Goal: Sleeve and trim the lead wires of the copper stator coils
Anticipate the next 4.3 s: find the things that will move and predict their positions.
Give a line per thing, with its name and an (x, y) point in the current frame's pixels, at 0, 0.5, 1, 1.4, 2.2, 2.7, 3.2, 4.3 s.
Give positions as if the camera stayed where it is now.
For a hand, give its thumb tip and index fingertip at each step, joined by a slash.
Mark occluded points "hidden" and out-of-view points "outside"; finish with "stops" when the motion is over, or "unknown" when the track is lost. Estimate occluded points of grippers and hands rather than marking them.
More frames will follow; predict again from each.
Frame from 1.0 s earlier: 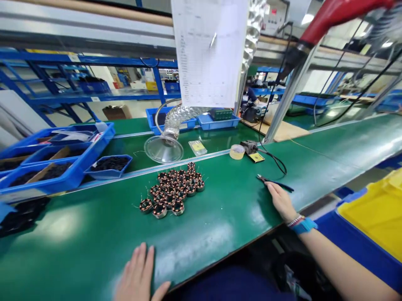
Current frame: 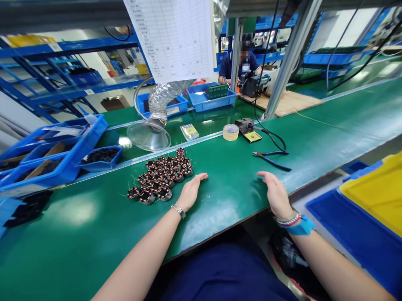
bunch of copper stator coils: (161, 177) (161, 177) (161, 177) (161, 177) (161, 177) (161, 177) (161, 177) (196, 160)
left hand: (199, 176)/(208, 175) (177, 195)/(190, 192) (211, 235)/(217, 232) (209, 239)/(217, 233) (183, 260)/(190, 251) (291, 230)/(282, 229) (75, 214)/(97, 207) (181, 135)/(192, 137)
right hand: (266, 173)/(257, 173) (223, 178)/(213, 180) (198, 210)/(196, 223) (205, 194)/(200, 204) (180, 254)/(177, 270) (398, 243)/(355, 229) (198, 288)/(185, 275) (178, 198)/(172, 192)

